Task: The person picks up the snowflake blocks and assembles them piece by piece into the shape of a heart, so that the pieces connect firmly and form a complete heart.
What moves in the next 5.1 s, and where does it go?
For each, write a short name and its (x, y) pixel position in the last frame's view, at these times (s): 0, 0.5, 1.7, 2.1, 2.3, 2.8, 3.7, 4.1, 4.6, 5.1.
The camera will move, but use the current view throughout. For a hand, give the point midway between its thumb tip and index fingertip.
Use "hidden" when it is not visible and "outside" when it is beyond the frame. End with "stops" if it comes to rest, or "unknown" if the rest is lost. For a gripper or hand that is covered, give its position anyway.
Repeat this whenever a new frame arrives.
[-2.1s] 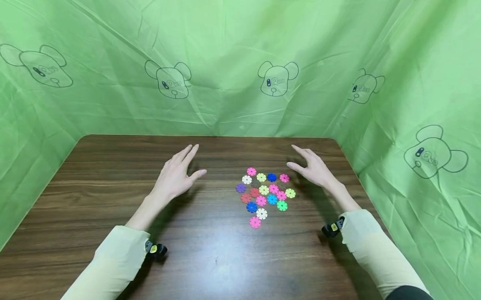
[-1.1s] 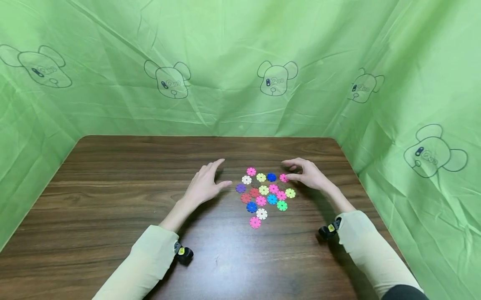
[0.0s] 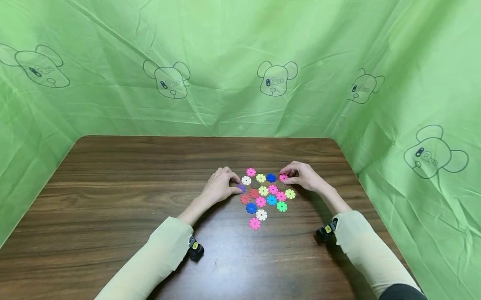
purple snowflake block: (241, 188) (242, 188) (233, 179) (232, 176) (233, 174) (235, 174) (235, 178) (235, 178) (233, 174) (229, 173)
pink snowflake block: (283, 178) (284, 177) (278, 170) (265, 168) (257, 169) (248, 173) (244, 176) (243, 175) (240, 173) (237, 173)
left hand: (240, 189) (242, 189) (233, 177) (232, 174) (232, 172) (232, 172) (233, 176) (233, 175) (231, 172) (228, 169)
right hand: (281, 179) (282, 180) (277, 169) (264, 167) (257, 168) (247, 173) (243, 179) (240, 178) (256, 167) (266, 167)

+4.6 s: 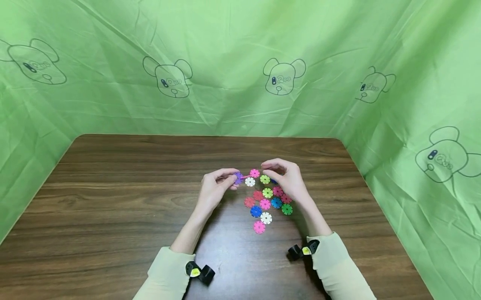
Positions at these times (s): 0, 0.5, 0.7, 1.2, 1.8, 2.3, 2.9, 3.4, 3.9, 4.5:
pink snowflake block: (246, 177) (242, 177) (243, 178) (243, 179) (242, 181) (239, 184) (243, 187) (245, 189) stops
dark blue snowflake block: (274, 181) (274, 181) (274, 181) (276, 179) (276, 177) (273, 173) (260, 172) (252, 175) (250, 177) (248, 180)
right hand: (262, 170) (272, 169) (271, 173) (273, 178) (275, 178) (273, 171) (260, 171) (252, 175) (251, 177) (248, 180)

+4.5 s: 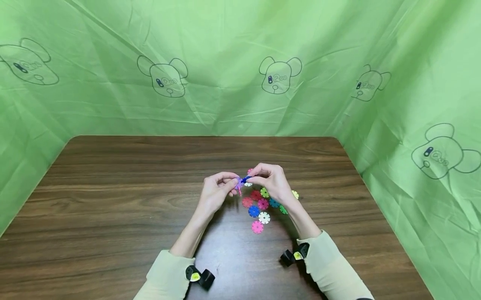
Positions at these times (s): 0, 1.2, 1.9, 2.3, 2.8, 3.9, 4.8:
purple snowflake block: (239, 183) (237, 180) (234, 177) stops
pink snowflake block: (240, 191) (240, 188) (240, 180) (239, 178) (240, 177) (241, 174) (244, 175)
dark blue snowflake block: (246, 179) (244, 175) (236, 170) (232, 169) (231, 168) (232, 170) (236, 171)
yellow snowflake block: (262, 179) (262, 179) (262, 179) (262, 179) (262, 178) (263, 172) (255, 173)
right hand: (245, 179) (246, 173) (258, 169) (258, 173) (259, 178) (261, 171) (254, 171)

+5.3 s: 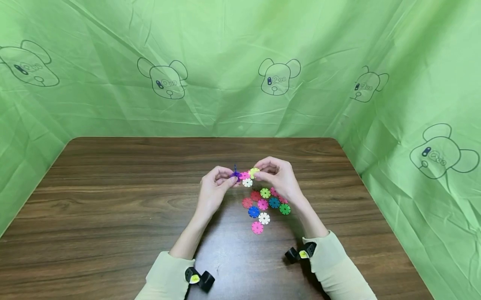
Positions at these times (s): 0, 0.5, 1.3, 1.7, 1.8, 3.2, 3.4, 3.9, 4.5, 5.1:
purple snowflake block: (235, 178) (234, 178) (236, 178) (240, 188) (240, 188) (236, 197) stops
pink snowflake block: (244, 177) (242, 177) (244, 176) (245, 181) (245, 182) (235, 188) stops
dark blue snowflake block: (236, 172) (234, 170) (233, 171) (235, 185) (235, 187) (227, 197) stops
yellow snowflake block: (254, 173) (252, 174) (251, 172) (250, 173) (250, 174) (235, 179) (233, 177) stops
right hand: (253, 172) (251, 175) (252, 168) (251, 169) (251, 170) (244, 174) (244, 175) (243, 181) (245, 184) (249, 176)

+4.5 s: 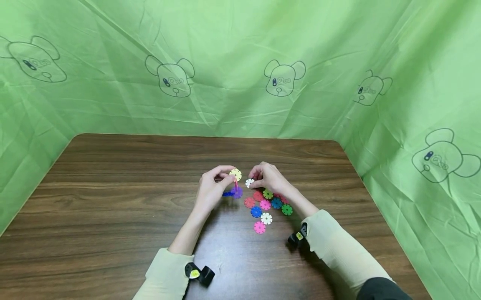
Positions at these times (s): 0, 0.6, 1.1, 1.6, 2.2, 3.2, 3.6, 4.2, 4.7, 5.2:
white snowflake block: (250, 182) (252, 175) (253, 176) (251, 177) (250, 178) (248, 177) (248, 177) (248, 178) (246, 177) (244, 175)
right hand: (248, 183) (252, 175) (253, 175) (250, 177) (247, 181) (253, 175) (255, 172) (253, 171) (251, 175) (254, 173)

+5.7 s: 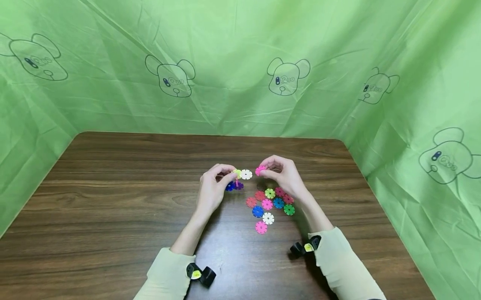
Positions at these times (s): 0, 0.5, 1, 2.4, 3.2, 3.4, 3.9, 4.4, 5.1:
purple snowflake block: (238, 186) (239, 187) (239, 189) (242, 194) stops
dark blue snowflake block: (230, 187) (231, 188) (231, 189) (232, 197) stops
pink snowflake block: (261, 171) (261, 174) (260, 176) (256, 176) (251, 174) stops
right hand: (258, 170) (259, 174) (257, 176) (256, 172) (259, 173) (259, 175) (259, 184) (260, 188) (262, 182)

